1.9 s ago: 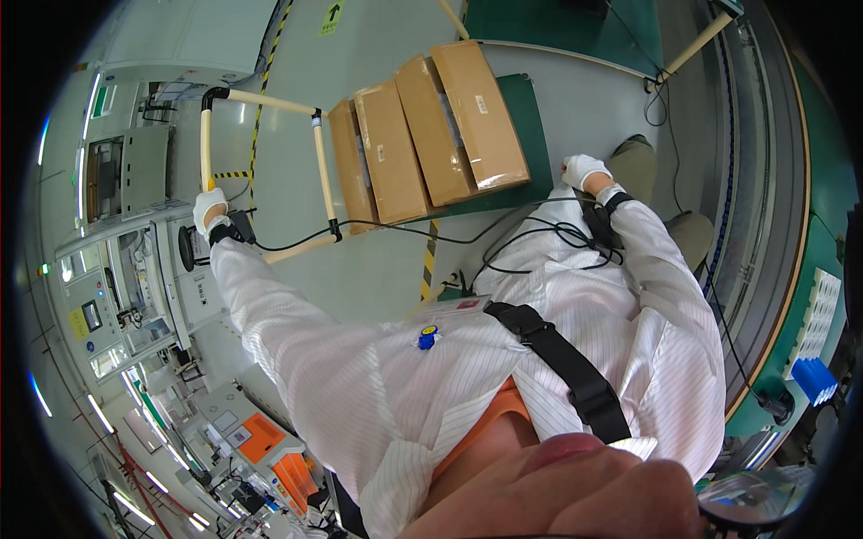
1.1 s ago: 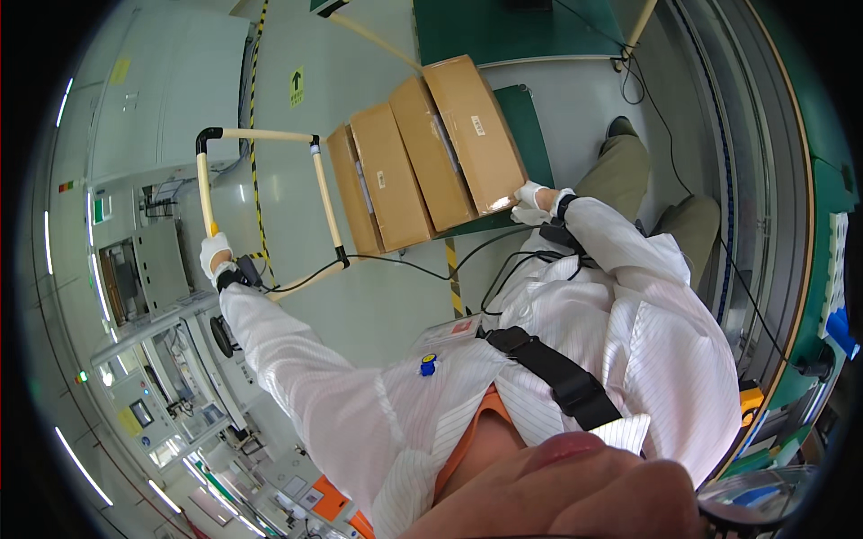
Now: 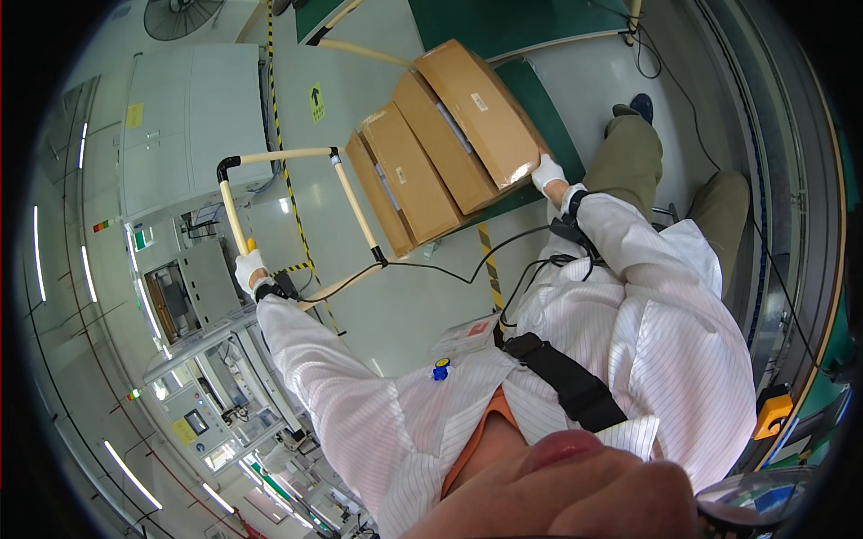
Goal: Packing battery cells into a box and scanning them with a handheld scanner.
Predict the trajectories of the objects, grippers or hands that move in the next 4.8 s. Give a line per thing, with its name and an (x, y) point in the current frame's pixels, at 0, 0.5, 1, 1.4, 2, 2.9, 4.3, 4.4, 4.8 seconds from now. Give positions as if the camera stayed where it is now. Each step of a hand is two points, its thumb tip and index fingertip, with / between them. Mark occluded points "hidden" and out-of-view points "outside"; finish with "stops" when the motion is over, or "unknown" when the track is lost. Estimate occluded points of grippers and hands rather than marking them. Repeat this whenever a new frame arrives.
brown cardboard box: (468, 127) (472, 127) (468, 150) (465, 157) (465, 163) (477, 169) (464, 159) (475, 151) (474, 150)
left hand: (250, 252)/(245, 261) (248, 245)/(243, 253) (248, 267)/(242, 271) (248, 272)/(241, 275) (246, 269)/(240, 273) (238, 259)/(229, 249) (435, 196)/(406, 183) (436, 194)/(417, 186) (450, 200)/(450, 203)
right hand: (537, 163)/(541, 148) (539, 168)/(544, 161) (542, 189)/(544, 179) (539, 199)/(544, 191) (534, 208)/(550, 194) (513, 212)/(517, 197) (464, 240)/(466, 238) (522, 209)/(522, 209) (556, 199)/(541, 200)

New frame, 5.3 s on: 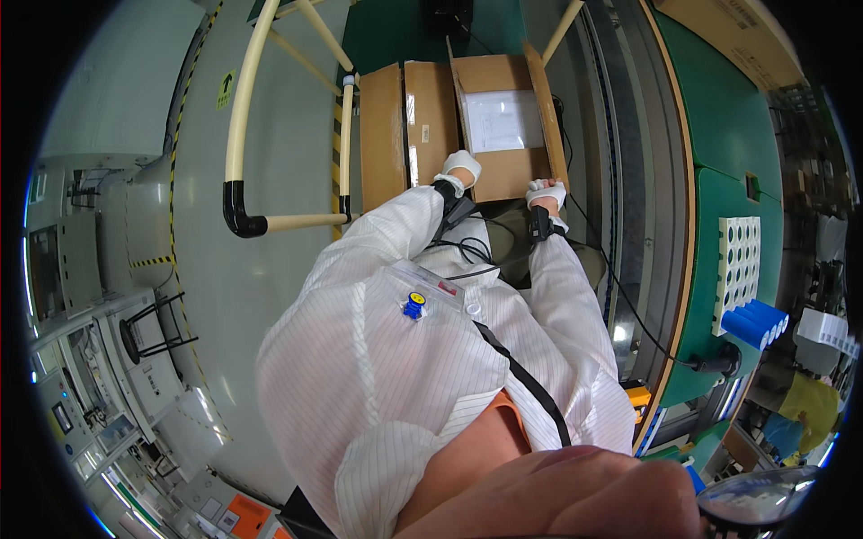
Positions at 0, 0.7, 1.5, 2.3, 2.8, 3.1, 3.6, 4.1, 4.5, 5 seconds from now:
left hand: (473, 161)/(468, 162) (455, 157)/(442, 156) (449, 151)/(438, 151) (450, 180)/(445, 183) (357, 159)/(360, 164) (373, 130)/(367, 130) (372, 102)/(366, 101) (378, 96)/(373, 68) (370, 96)/(379, 81) (363, 102)/(373, 96)
right hand: (557, 174)/(550, 183) (537, 182)/(524, 183) (580, 216)/(569, 215) (591, 218)/(583, 216) (566, 178)/(556, 181) (550, 186)/(540, 189) (455, 191)/(450, 199) (436, 214)/(423, 221) (453, 203)/(440, 209) (454, 212)/(441, 213)

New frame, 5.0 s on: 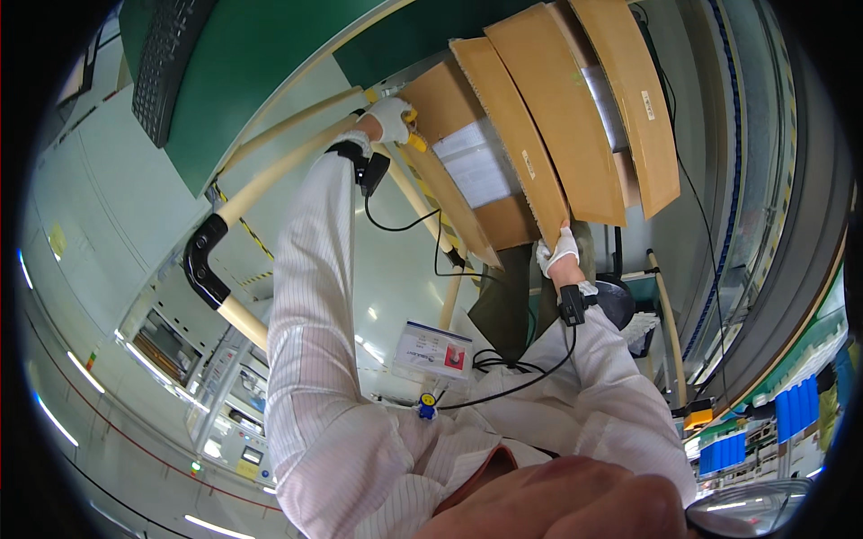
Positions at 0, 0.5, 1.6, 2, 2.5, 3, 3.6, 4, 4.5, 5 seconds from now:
brown cardboard box of battery cells: (483, 159) (478, 177) (646, 165) (635, 162) (618, 160) (588, 149) (587, 143) (598, 146) (644, 189) (632, 163)
left hand: (405, 135)/(408, 111) (382, 155)/(377, 135) (541, 86)/(534, 40) (509, 40)/outside (548, 192)/(523, 162) (484, 189)/(443, 182) (565, 247)/(524, 230) (547, 199)/(516, 195) (549, 185)/(546, 180) (542, 168)/(531, 162)
right hand: (564, 220)/(551, 221) (562, 250)/(548, 254) (708, 244)/(698, 241) (689, 263)/(670, 255) (551, 338)/(562, 315) (561, 345)/(553, 337) (605, 331)/(593, 322) (654, 279)/(651, 264) (730, 257)/(748, 259) (714, 246)/(743, 241)

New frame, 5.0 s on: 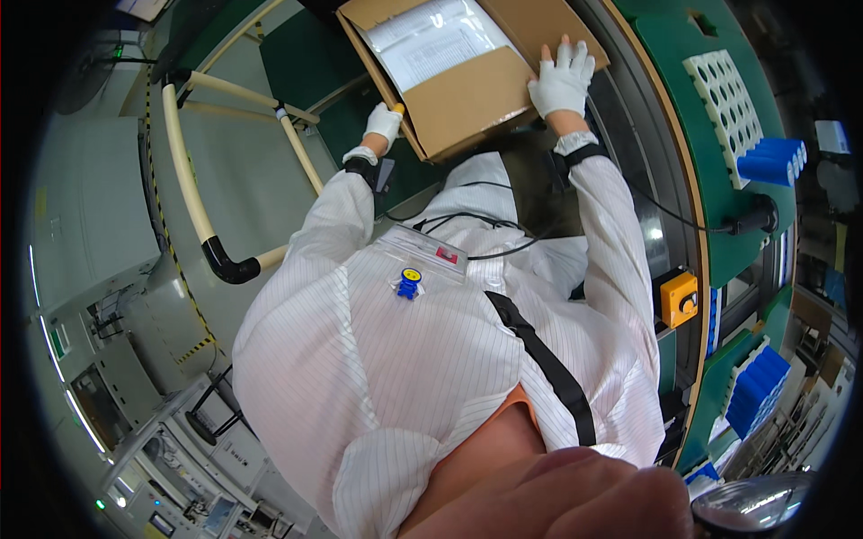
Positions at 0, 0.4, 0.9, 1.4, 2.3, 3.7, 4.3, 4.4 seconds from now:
brown cardboard box of battery cells: (449, 61) (448, 66) (450, 62) (471, 51) (478, 64) (481, 63) (476, 59) (477, 57)
left hand: (399, 108)/(394, 112) (407, 116)/(393, 113) (409, 112)/(396, 109) (432, 109)/(417, 107) (441, 104)/(422, 101) (425, 21)/(423, 18) outside outside
right hand: (537, 74)/(549, 46) (536, 75)/(546, 84) (531, 73)/(534, 84) (572, 67)/(579, 71) (536, 122)/(539, 113) (529, 122)/(535, 124) (534, 141)/(533, 135) (536, 142)/(535, 137)

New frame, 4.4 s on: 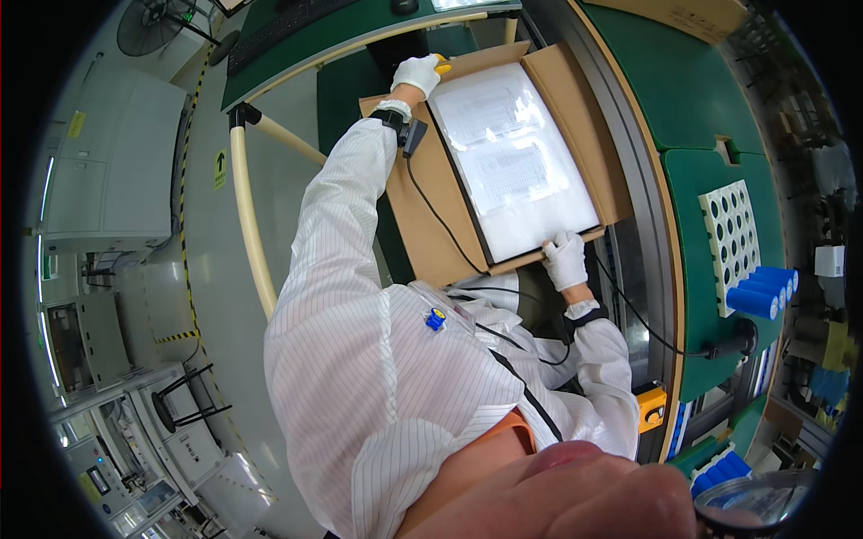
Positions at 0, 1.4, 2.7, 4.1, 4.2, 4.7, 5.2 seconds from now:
paper sheet in clear plastic sleeve: (507, 143) (507, 143) (507, 143) (513, 174) (513, 171) (539, 160) (563, 175)
left hand: (437, 70)/(435, 63) (429, 46)/(422, 44) (493, 153)/(489, 129) (492, 152)/(484, 130) (493, 156)/(481, 133) (526, 148)/(525, 140) (508, 19)/(496, 14)
right hand: (548, 250)/(549, 245) (550, 262)/(552, 260) (542, 255)/(543, 243) (536, 275)/(538, 276) (536, 276)/(539, 276) (555, 254)/(559, 244) (571, 218)/(568, 214)

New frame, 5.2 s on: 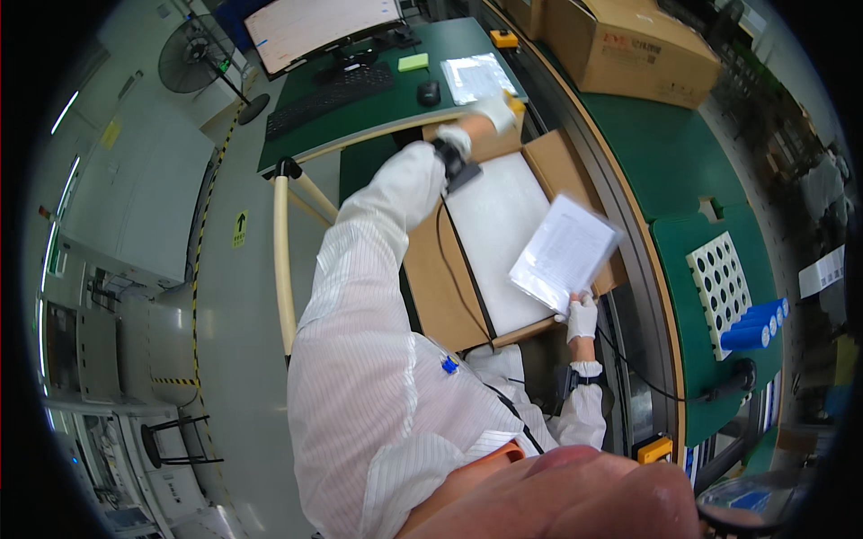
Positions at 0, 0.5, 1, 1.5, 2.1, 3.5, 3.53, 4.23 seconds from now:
paper sheet in clear plastic sleeve: (565, 253) (546, 263) (555, 262) (580, 266) (647, 345) (617, 530) (617, 530) hidden
paper sheets in clear plastic sleeve: (476, 78) (476, 78) (497, 76) (531, 102) (644, 331) (617, 524) stops
left hand: (519, 112)/(509, 106) (459, 83)/(448, 85) (484, 95)/(468, 87) (497, 122)/(486, 104) (596, 328)/(607, 312) (589, 467)/(593, 470) (594, 457)/(598, 459) (520, 266)/(517, 249)
right hand: (573, 293)/(570, 290) (561, 302)/(559, 303) (564, 303)/(560, 304) (578, 307)/(576, 302) (634, 386)/(657, 377) (613, 474)/(623, 475) (616, 465)/(627, 465) (533, 318)/(536, 322)

